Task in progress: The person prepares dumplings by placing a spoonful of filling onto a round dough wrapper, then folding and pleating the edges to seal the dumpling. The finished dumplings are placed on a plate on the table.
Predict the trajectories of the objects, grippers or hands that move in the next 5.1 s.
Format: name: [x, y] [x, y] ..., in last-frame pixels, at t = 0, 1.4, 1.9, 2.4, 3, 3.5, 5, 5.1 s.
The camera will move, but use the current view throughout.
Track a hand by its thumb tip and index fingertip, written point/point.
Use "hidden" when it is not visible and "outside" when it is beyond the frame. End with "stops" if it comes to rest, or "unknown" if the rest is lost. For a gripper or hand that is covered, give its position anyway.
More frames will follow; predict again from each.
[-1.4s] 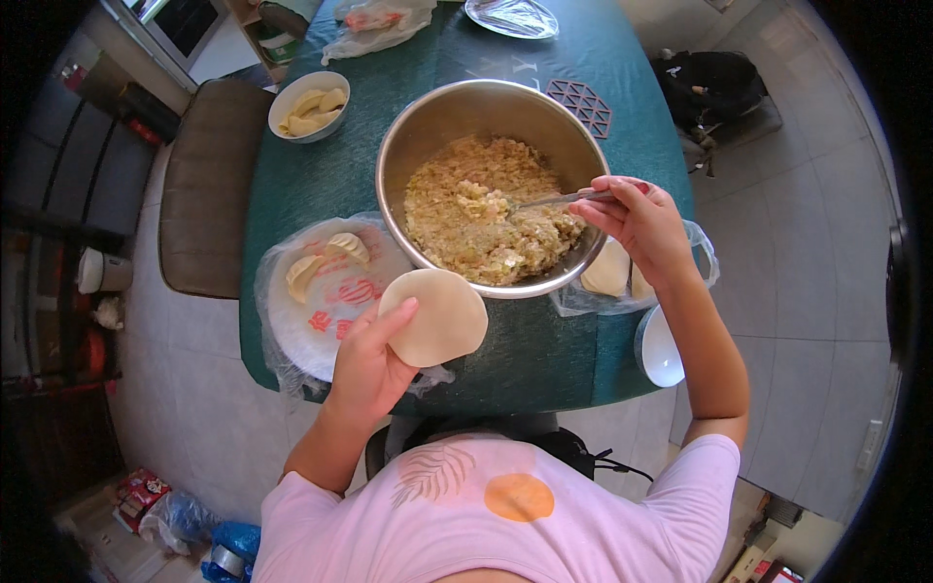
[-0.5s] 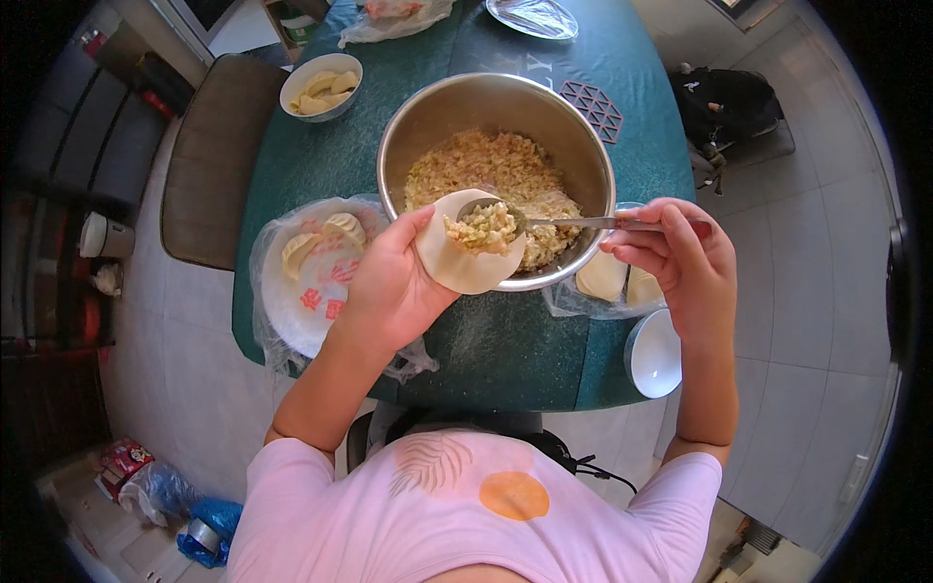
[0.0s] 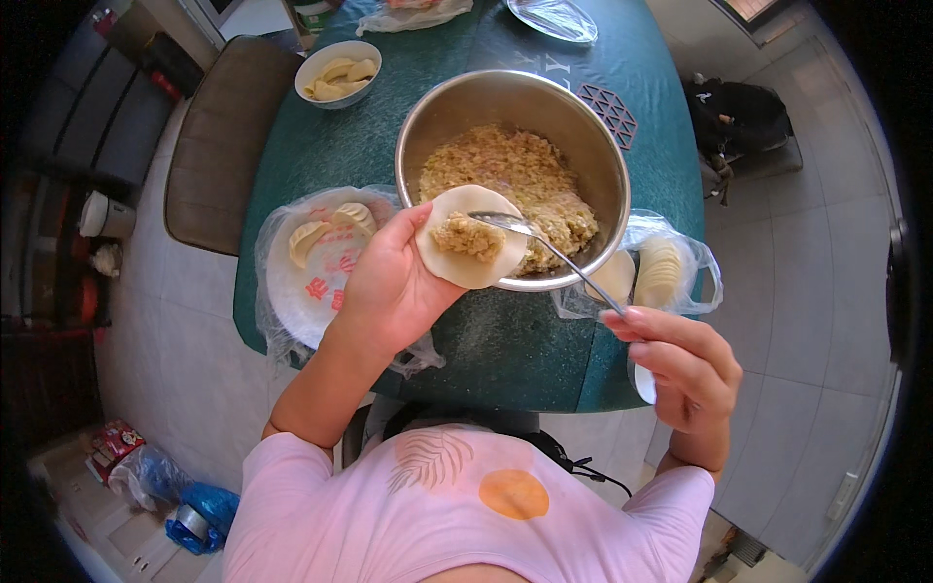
metal spoon: [561, 258] [561, 291] [564, 292] [529, 238] [528, 266] stops
round dough wrapper: [471, 238] [474, 252] [476, 256] [423, 286] [509, 380] [603, 405] [622, 399] [621, 398]
left hand: [422, 203]/[468, 192] [447, 291]/[479, 220] [448, 297]/[486, 227] [394, 327]/[423, 254] [482, 410]/[519, 352] [576, 434]/[620, 383] [601, 433]/[638, 359] [600, 432]/[634, 358]
right hand: [635, 369]/[627, 348] [617, 390]/[620, 376] [624, 394]/[625, 382] [562, 298]/[548, 277] [667, 355]/[657, 341] [670, 381]/[658, 367] [666, 414]/[655, 408] [660, 422]/[652, 422]

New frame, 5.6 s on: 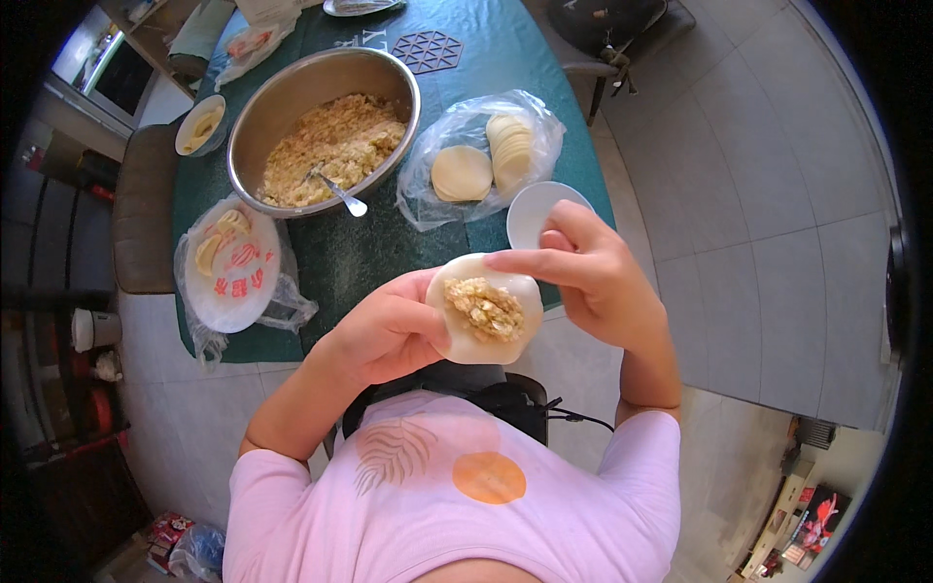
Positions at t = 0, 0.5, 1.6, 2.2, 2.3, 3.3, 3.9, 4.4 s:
round dough wrapper: [484, 309] [429, 283] [279, 319] [278, 325] [279, 322] [275, 325] stops
left hand: [450, 343]/[500, 279] [406, 312]/[443, 248] [288, 306]/[296, 281] [287, 309]/[298, 293] [286, 306]/[297, 291] [287, 317]/[296, 302] [279, 319]/[287, 305] [278, 318]/[278, 299]
right hand: [558, 267]/[499, 263] [498, 302]/[485, 285] [318, 306]/[313, 285] [319, 313]/[311, 294] [321, 312]/[312, 292] [317, 313]/[302, 297] stops

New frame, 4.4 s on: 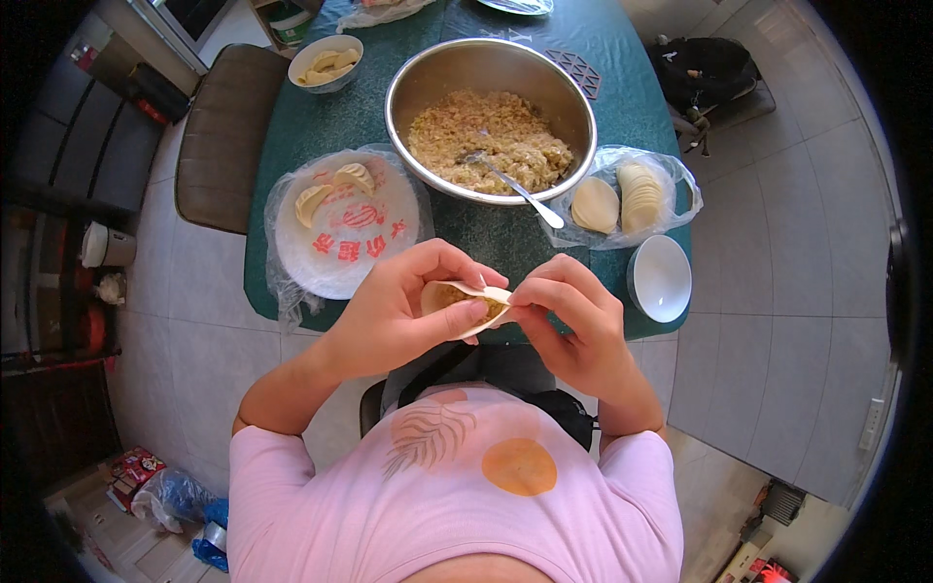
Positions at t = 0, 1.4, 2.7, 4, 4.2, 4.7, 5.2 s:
round dough wrapper: [466, 306] [486, 313] [496, 304] [495, 307] [498, 313] stops
left hand: [481, 308]/[482, 288] [480, 316]/[489, 302] [493, 328]/[480, 270] [485, 327]/[463, 291] [487, 332]/[474, 292] [484, 333]/[477, 292] [484, 336]/[479, 297]
right hand: [514, 315]/[516, 295] [510, 327]/[512, 297] [511, 306]/[518, 278] [505, 308]/[511, 274] [508, 316]/[510, 281] [508, 321]/[498, 286] [510, 323]/[510, 296]

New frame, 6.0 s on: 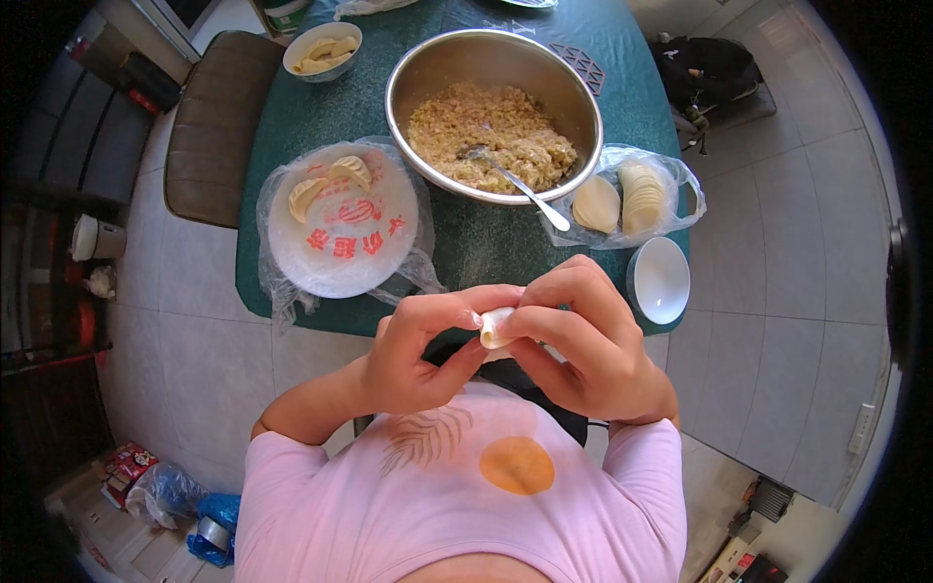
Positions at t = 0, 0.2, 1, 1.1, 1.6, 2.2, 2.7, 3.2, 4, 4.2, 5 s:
round dough wrapper: [496, 331] [496, 330] [500, 335] [497, 338] [490, 329] [405, 281] [399, 279] [396, 288] [389, 292] [385, 294] [384, 310]
left hand: [487, 344]/[479, 313] [488, 343]/[480, 313] [481, 342]/[489, 307] [482, 342]/[487, 308] [479, 332]/[469, 285] [375, 260]/[383, 240] [395, 295]/[398, 245] [417, 304]/[412, 254] [406, 308]/[396, 265] [402, 311]/[389, 266] [399, 332]/[370, 290]
right hand: [507, 344]/[511, 320] [513, 349]/[516, 323] [512, 342]/[509, 306] [509, 342]/[505, 309] [497, 327]/[492, 297] [425, 333]/[445, 287] [430, 301]/[419, 262] [426, 304]/[408, 277] [428, 306]/[405, 281] [433, 307]/[410, 278] [425, 331]/[403, 297]

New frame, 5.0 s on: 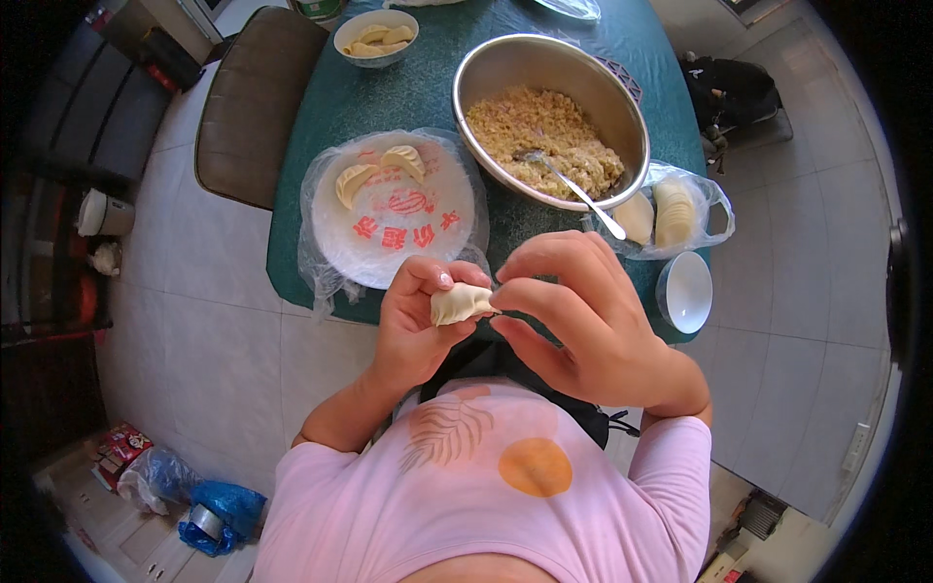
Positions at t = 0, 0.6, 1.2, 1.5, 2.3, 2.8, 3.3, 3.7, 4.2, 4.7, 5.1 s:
round dough wrapper: [462, 303] [463, 305] [473, 316] [462, 318] [406, 212] [429, 194] [437, 176] [427, 170] [423, 172] [440, 189] [440, 189]
left hand: [467, 327]/[440, 282] [464, 325]/[446, 310] [480, 332]/[474, 318] [475, 326]/[473, 297] [379, 279]/[361, 243] [378, 269]/[365, 254] [406, 167]/[417, 156] [397, 163]/[405, 152] [405, 200]/[406, 190] [424, 219]/[430, 208] [466, 276]/[473, 263]
right hand: [508, 327]/[499, 291] [507, 330]/[505, 296] [523, 336]/[525, 315] [495, 332]/[494, 296] [393, 229]/[397, 199] [431, 209]/[437, 182] [453, 199]/[459, 181] [444, 192]/[448, 177] [440, 192]/[444, 166] [622, 253]/[619, 251] [618, 227]/[618, 220]

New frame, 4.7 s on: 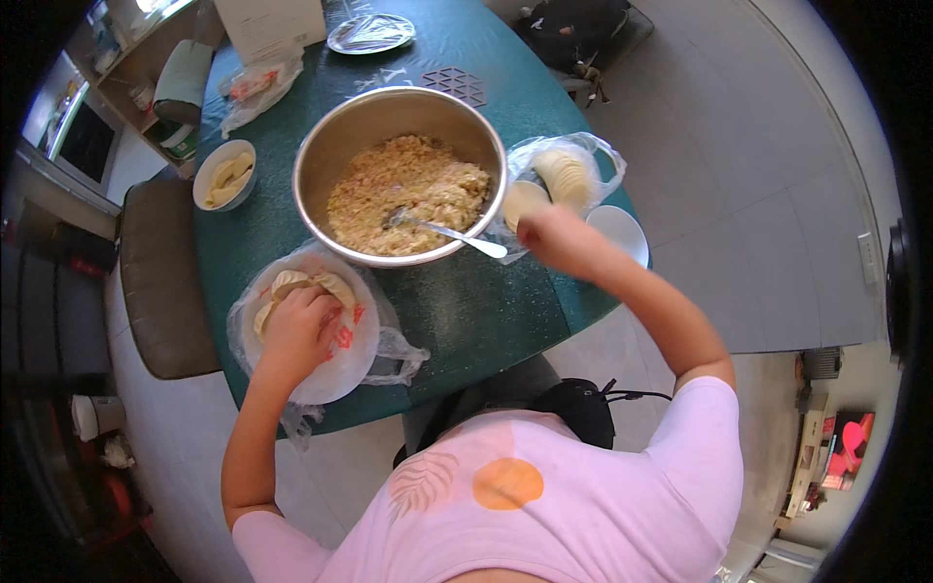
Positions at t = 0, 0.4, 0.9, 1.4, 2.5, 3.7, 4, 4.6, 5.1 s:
metal spoon: [445, 232] [445, 232] [445, 232] [445, 232] [414, 194] [408, 212] [420, 205] [470, 150] [461, 198]
round dough wrapper: [523, 203] [517, 205] [534, 204] [523, 320] [458, 342] [442, 337] [432, 335] [398, 243] [423, 242]
left hand: [337, 322]/[337, 310] [387, 359]/[387, 346] [507, 328]/[510, 311] [511, 306]/[511, 305] [452, 337]/[458, 328] [422, 327]/[449, 316] [407, 322]/[438, 313] [352, 233]/[384, 212] [375, 228]/[410, 206]
right hand: [530, 251]/[527, 250] [519, 226]/[517, 219] [545, 199]/[544, 200] [536, 261]/[529, 244] [451, 210]/[433, 195] [438, 189]/[434, 198] [452, 154]/[444, 174] [547, 83]/[526, 101] [544, 174]/[525, 168]

